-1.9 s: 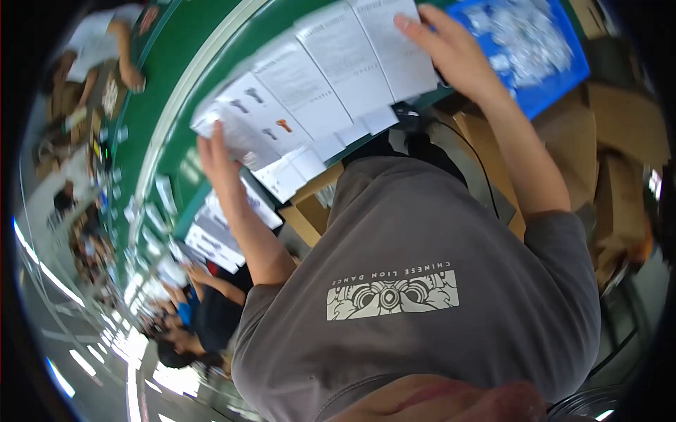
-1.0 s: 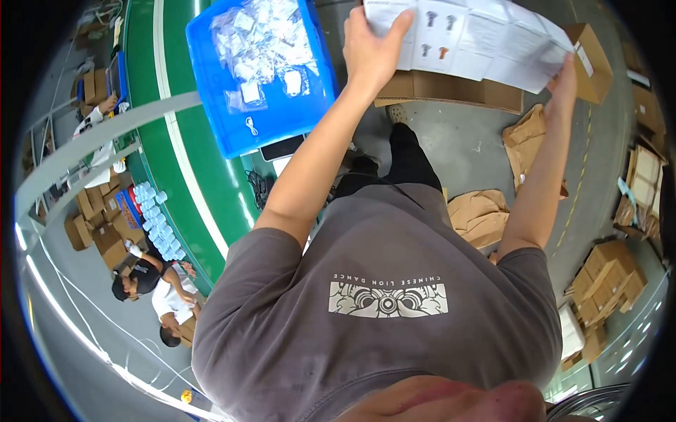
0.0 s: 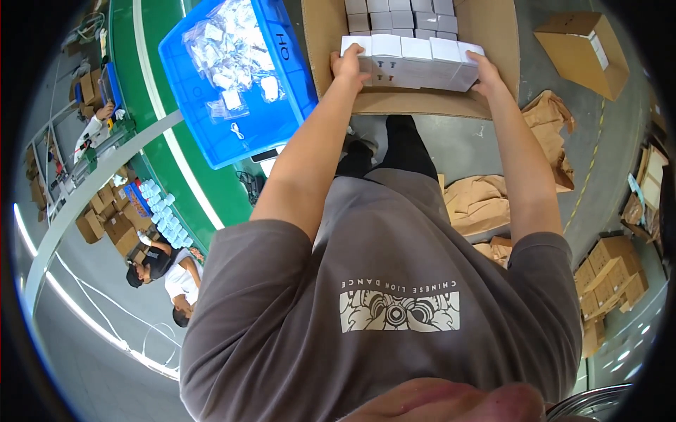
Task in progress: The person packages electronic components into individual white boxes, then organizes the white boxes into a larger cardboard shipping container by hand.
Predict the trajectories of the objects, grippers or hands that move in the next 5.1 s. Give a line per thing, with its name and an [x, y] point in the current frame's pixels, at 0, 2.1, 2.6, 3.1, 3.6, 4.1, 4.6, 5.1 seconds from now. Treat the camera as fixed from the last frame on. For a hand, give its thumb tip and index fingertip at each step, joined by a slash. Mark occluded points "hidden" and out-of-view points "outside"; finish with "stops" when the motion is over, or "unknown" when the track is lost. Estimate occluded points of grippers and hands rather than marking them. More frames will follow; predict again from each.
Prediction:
row of white product boxes: hidden hidden [286, 250] [285, 250] [195, 282] [449, 47] [420, 54] [416, 73]
left hand: [363, 45]/[351, 49] [419, 16]/[421, 9] [300, 266]/[304, 271] [292, 267]/[299, 262] [169, 299]/[158, 280] [359, 23]/[340, 19] [353, 50]/[338, 54] [364, 66]/[356, 70]
right hand: [467, 49]/[469, 54] [409, 60]/[405, 72] [259, 211]/[261, 194] [260, 225]/[268, 205] [114, 251]/[97, 124] [562, 57]/[552, 54] [499, 41]/[489, 46] [496, 52]/[489, 42]

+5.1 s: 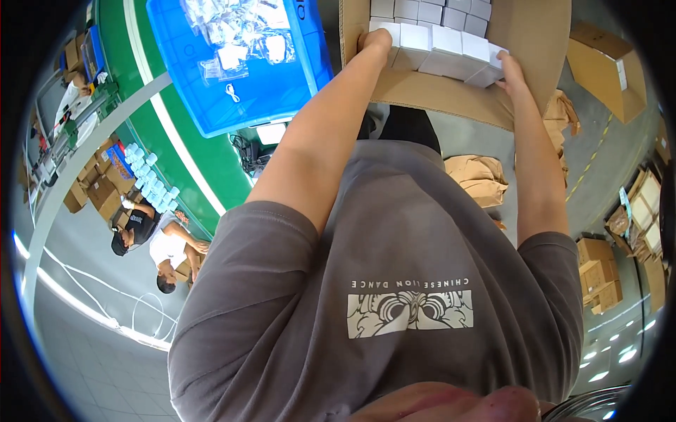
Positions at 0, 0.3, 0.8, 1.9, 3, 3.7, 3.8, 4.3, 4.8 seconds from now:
row of white product boxes: [439, 51] [438, 60] [413, 48] hidden hidden hidden hidden hidden hidden
white product box: [311, 255] [311, 255] [311, 255] [311, 255] [311, 255] [300, 293] [308, 294] [291, 238] [290, 235]
bubble-wrapped device: hidden hidden hidden [262, 250] [267, 236] [265, 283] [301, 283] [254, 226] [235, 225]
left hand: [382, 33]/[371, 36] [391, 59]/[377, 53] [401, 70]/[396, 63] [302, 234]/[303, 230] [280, 266]/[285, 256] [296, 304]/[292, 305] [293, 299]/[284, 298] [271, 261]/[269, 245] [263, 255]/[263, 238]
right hand: [525, 48]/[522, 37] [505, 71]/[515, 65] [448, 62]/[455, 67] [265, 258]/[264, 253] [268, 248]/[262, 252] [278, 301]/[266, 297] [300, 306]/[291, 299] [253, 240]/[246, 227] [225, 230]/[211, 214]

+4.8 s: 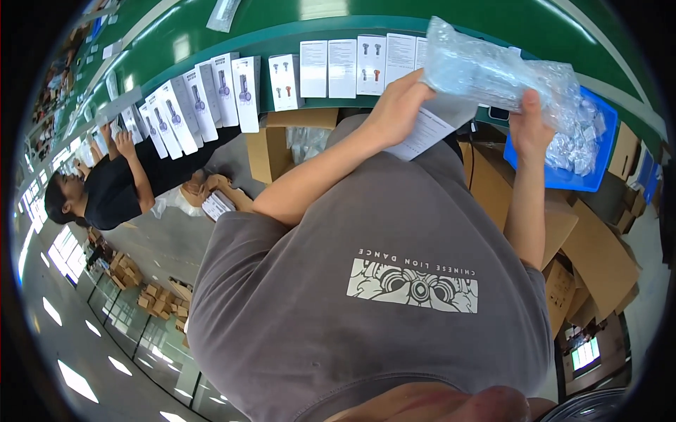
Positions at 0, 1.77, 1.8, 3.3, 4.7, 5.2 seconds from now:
white product box: [425, 124] [455, 103] [449, 103] [389, 113] [391, 116] [399, 111]
bubble-wrapped device: [496, 74] [445, 84] [440, 82] hidden hidden hidden
left hand: [424, 86]/[435, 84] [450, 66]/[444, 65] [449, 64]/[442, 64] [401, 90]/[408, 67] [415, 104]/[403, 59] [420, 101]/[412, 66]
right hand: [528, 91]/[536, 70] [558, 135]/[559, 131] [567, 133]/[566, 130] [416, 95]/[409, 85] [414, 86]/[404, 74] [417, 82]/[409, 73]

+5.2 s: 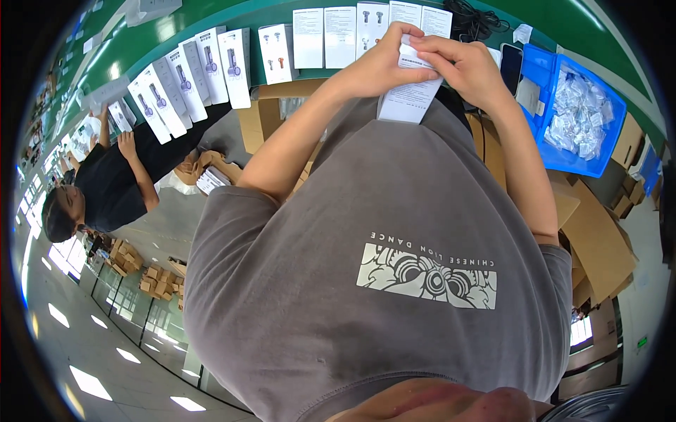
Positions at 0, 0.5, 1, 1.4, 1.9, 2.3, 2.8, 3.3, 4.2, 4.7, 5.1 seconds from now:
white product box: [410, 87] [424, 82] [440, 45] [439, 37] stops
white product box: [235, 68] [235, 68] [235, 68] [235, 68] [235, 68] [242, 55] [362, 157] [403, 147] [413, 102] [433, 90] [419, 80]
bubble-wrapped device: outside outside outside outside outside outside [365, 140] [453, 119] [515, 121] [480, 64] [422, 45]
left hand: [430, 75]/[421, 36] [443, 80]/[435, 40] [443, 41]/[431, 16] outside [290, 9]/[301, 5] [259, 77]/[237, 76] [310, 158]/[332, 142] [367, 190]/[404, 138] [403, 36]/[419, 37] [438, 42]/[448, 32] [414, 24]/[409, 14]
right hand: [427, 54]/[419, 44] [447, 72]/[435, 55] [448, 45]/[450, 32] [479, 40]/[485, 25] outside outside [381, 111]/[358, 77] [452, 71]/[433, 83] [512, 53]/[511, 15] [452, 53]/[456, 39] [565, 94]/[570, 94]

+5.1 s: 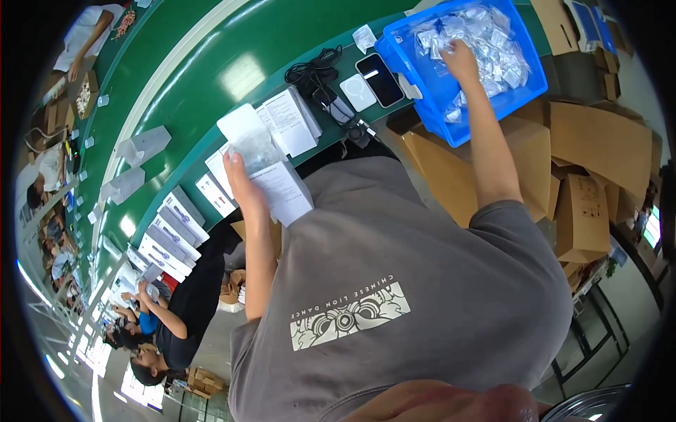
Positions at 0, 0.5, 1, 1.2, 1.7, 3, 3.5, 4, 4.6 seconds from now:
white product box: [272, 177] [307, 163] [343, 168] [345, 183] [333, 199] [329, 208] [293, 201] [274, 142] [272, 144]
bubble-wrapped device: [257, 153] [296, 131] hidden hidden hidden hidden hidden hidden hidden
small bagged accessory: [449, 46] [457, 56] [335, 129] [331, 139] [320, 164] hidden hidden hidden hidden
white product box: [146, 146] [146, 146] [146, 146] [146, 146] [146, 146] [146, 146] [146, 146] [146, 146] [225, 163]
left hand: [232, 153]/[239, 137] [274, 138]/[270, 125] [310, 118]/[316, 104] [304, 136]/[310, 122] [291, 178]/[287, 150] [337, 174]/[304, 155] [297, 171]/[277, 152] [270, 118]/[258, 118] [213, 167]/[190, 145]
right hand: [440, 49]/[448, 43] [454, 61]/[455, 60] [341, 125]/[331, 121] [354, 161]/[349, 154] [344, 155]/[334, 151] [323, 167]/[309, 164] [297, 175]/[277, 173] [205, 97]/[195, 63] [303, 38]/[292, 29]

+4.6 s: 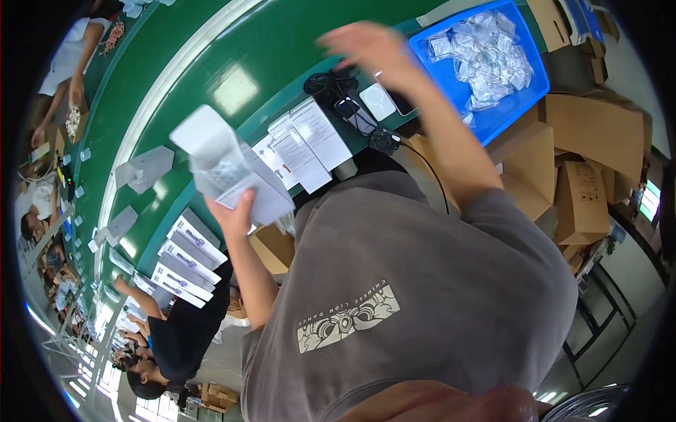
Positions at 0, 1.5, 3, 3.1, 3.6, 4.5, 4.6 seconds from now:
white product box: [243, 179] [425, 225] [415, 226] [419, 229] [406, 227] [359, 238] [296, 226]
left hand: [246, 190]/[212, 165] [419, 188]/[373, 140] [410, 190]/[398, 157] [414, 193]/[406, 162] [397, 178]/[361, 149] [351, 181]/[322, 155] [291, 180]/[271, 160]
right hand: [343, 50]/[328, 39] [420, 160]/[415, 150] [399, 124]/[382, 118] [386, 109]/[371, 102] [392, 169]/[374, 161] [361, 178]/[336, 173] [345, 146]/[323, 136]

